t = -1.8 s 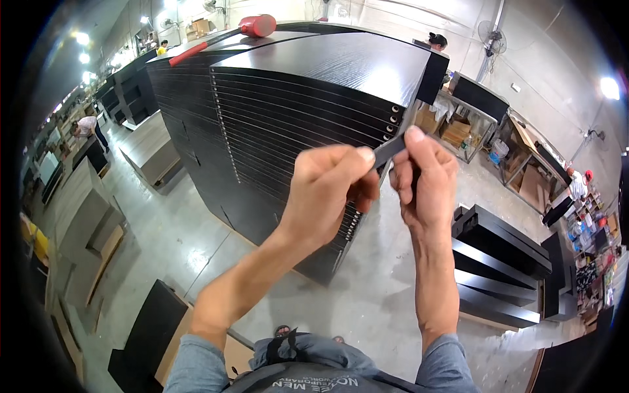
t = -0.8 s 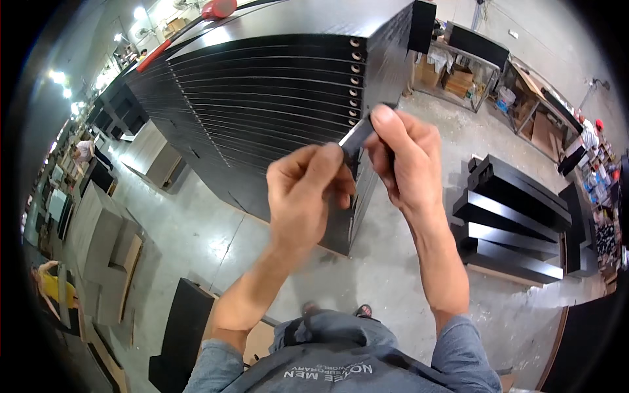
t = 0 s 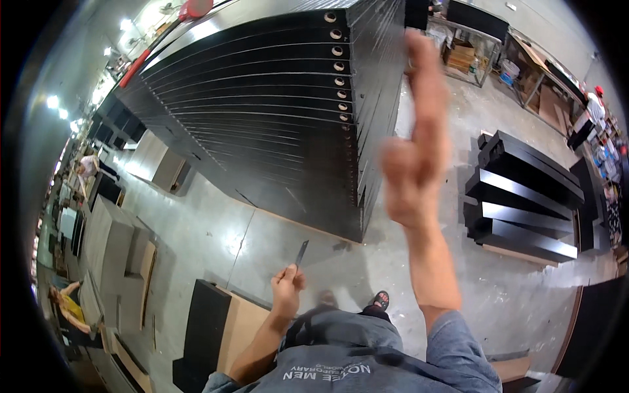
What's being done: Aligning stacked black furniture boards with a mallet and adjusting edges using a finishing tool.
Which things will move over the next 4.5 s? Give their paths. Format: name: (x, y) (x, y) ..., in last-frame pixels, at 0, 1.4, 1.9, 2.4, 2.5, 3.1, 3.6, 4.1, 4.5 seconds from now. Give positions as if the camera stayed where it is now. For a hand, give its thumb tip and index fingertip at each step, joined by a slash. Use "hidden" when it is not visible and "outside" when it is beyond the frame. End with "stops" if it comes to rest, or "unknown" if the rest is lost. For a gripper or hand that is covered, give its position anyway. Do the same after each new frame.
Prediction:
flat dark metal scraper blade: (300, 255) (285, 261) (286, 260) (334, 211) (347, 200) (346, 134) (346, 169) (299, 206) (329, 147)
left hand: (297, 264)/(302, 273) (276, 266)/(278, 274) (276, 265)/(278, 274) (305, 208)/(297, 237) (320, 189)/(310, 223) (317, 119)/(324, 147) (313, 154)/(316, 181) (273, 199)/(272, 219) (297, 132)/(295, 166)
right hand: (368, 134)/(422, 60) (370, 123)/(393, 93) (377, 125)/(397, 90) (365, 194)/(354, 208) (376, 180)/(359, 205) (387, 113)/(367, 158) (377, 164)/(363, 198) (377, 130)/(387, 107) (396, 168)/(385, 142)

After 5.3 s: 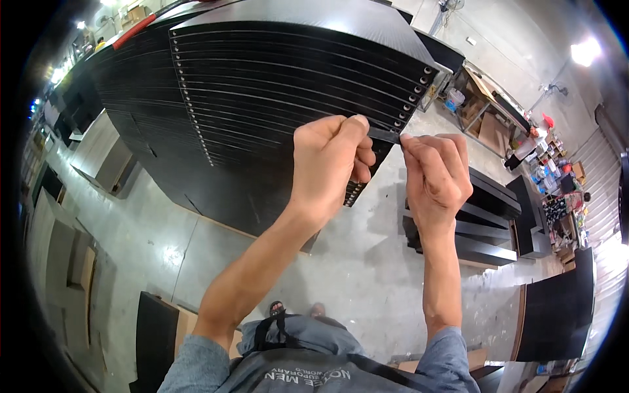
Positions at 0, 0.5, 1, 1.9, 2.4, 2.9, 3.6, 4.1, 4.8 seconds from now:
flat dark metal scraper blade: (382, 135) (369, 161) (301, 237) (292, 254) (367, 175) (364, 178) (360, 166) (304, 248) (282, 260)
left hand: (363, 121)/(366, 150) (349, 150)/(350, 176) (281, 234)/(283, 246) (274, 243)/(277, 255) (334, 164)/(339, 186) (345, 163)/(346, 184) (341, 156)/(343, 179) (290, 246)/(293, 255) (268, 261)/(271, 269)
right hand: (406, 147)/(410, 141) (386, 174)/(388, 173) (346, 194)/(370, 167) (369, 180)/(379, 155) (389, 179)/(400, 162) (388, 182)/(390, 178) (389, 175)/(390, 170) (346, 215)/(362, 197) (376, 145)/(404, 113)

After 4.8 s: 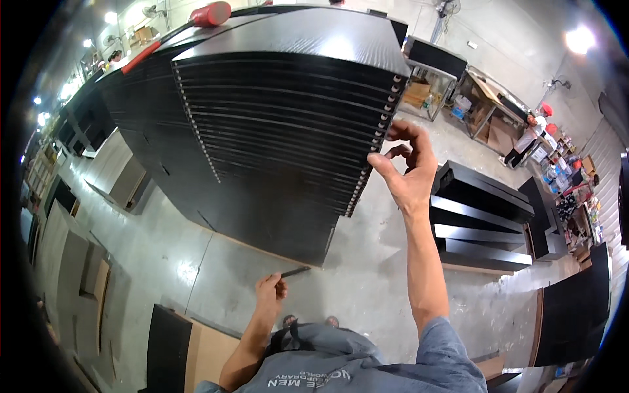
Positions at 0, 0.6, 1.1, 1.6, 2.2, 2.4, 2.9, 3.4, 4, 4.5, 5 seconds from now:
flat dark metal scraper blade: (292, 272) (295, 271) (300, 257) (381, 104) (404, 91) (412, 86) (411, 87) (404, 94) (419, 84) (395, 133) (314, 268)
left hand: (278, 272)/(281, 280) (280, 269)/(283, 277) (282, 251)/(284, 260) (336, 95)/(355, 127) (373, 80)/(395, 106) (383, 80)/(402, 107) (385, 85)/(405, 110) (379, 89)/(403, 111) (385, 75)/(403, 103) (369, 125)/(371, 152) (293, 275)/(300, 281)
right hand: (369, 156)/(396, 123) (389, 99)/(411, 62) (411, 84)/(408, 63) (416, 142)/(429, 107) (430, 96)/(435, 80) (429, 88)/(435, 77) (422, 89)/(431, 77) (419, 99)/(426, 83) (444, 105)/(453, 87) (422, 151)/(420, 132) (412, 90)/(429, 46)

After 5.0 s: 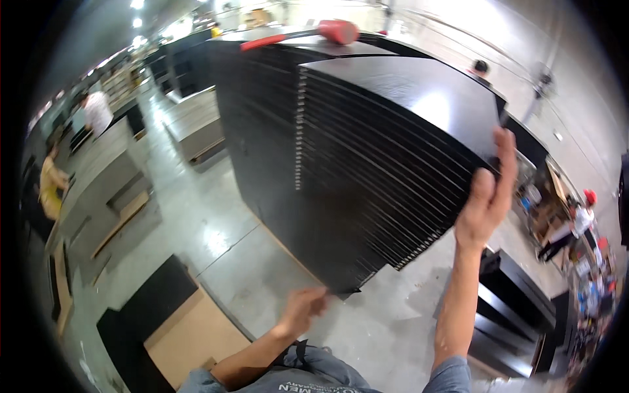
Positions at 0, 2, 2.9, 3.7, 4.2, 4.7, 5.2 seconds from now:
flat dark metal scraper blade: (341, 291) (221, 225) (248, 214) (287, 262) (310, 260) (388, 258) (389, 265)
left hand: (320, 288)/(323, 297) (213, 226)/(216, 231) (238, 206)/(235, 211) (278, 251)/(276, 252) (296, 246)/(290, 251) (375, 248)/(369, 259) (373, 261)/(370, 271)
right hand: (484, 170)/(509, 136) (283, 72)/(304, 58) (456, 237)/(455, 222) (398, 269)/(411, 257) (406, 273)/(408, 259) (413, 264)/(389, 269) (411, 266)/(391, 273)

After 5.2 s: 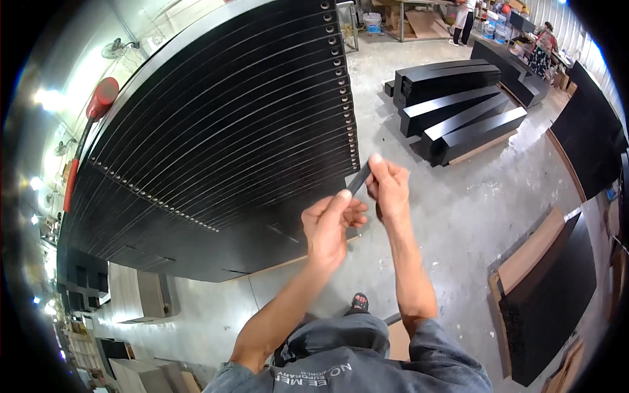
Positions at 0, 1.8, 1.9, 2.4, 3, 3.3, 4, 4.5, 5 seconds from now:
flat dark metal scraper blade: (359, 179) (172, 251) (165, 249) (75, 186) (89, 171) (82, 174) (85, 175) (77, 184) (82, 164)
left hand: (345, 194)/(354, 203) (168, 263)/(169, 253) (159, 258)/(155, 244) (83, 185)/(74, 185) (93, 186)/(93, 175) (90, 185)/(90, 174) (92, 193)/(92, 184) (86, 183)/(74, 181) (92, 173)/(77, 172)
right hand: (375, 156)/(369, 181) (197, 264)/(176, 255) (189, 259)/(168, 249) (90, 184)/(69, 180) (345, 16)/outside (338, 1)/outside (349, 7)/outside (88, 189)/(66, 191) (101, 149)/(83, 135)

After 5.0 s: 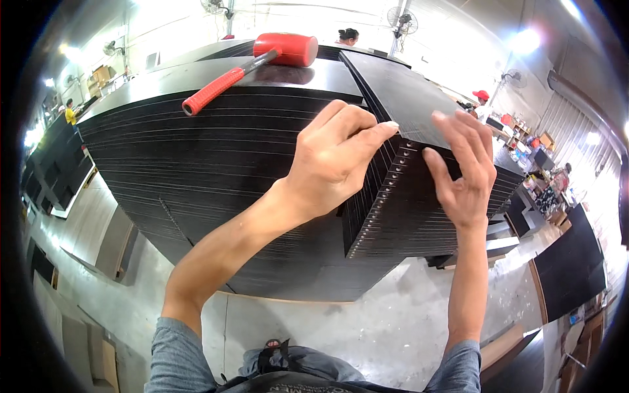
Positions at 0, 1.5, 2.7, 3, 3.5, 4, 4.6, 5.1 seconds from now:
flat dark metal scraper blade: (403, 134) (407, 145) (390, 166) (395, 152) (397, 152) (398, 147) (373, 185) (360, 209)
left hand: (375, 141)/(392, 130) (379, 144)/(396, 136) (368, 172)/(377, 161) (370, 160)/(383, 150) (370, 166)/(383, 156) (370, 161)/(376, 154) (352, 195)/(362, 186) (347, 212)/(356, 206)
right hand: (425, 149)/(432, 123) (419, 164)/(420, 144) (405, 178)/(403, 165) (410, 169)/(407, 152) (408, 171)/(407, 156) (412, 166)/(408, 152) (386, 198)/(385, 186) (380, 220)/(376, 208)

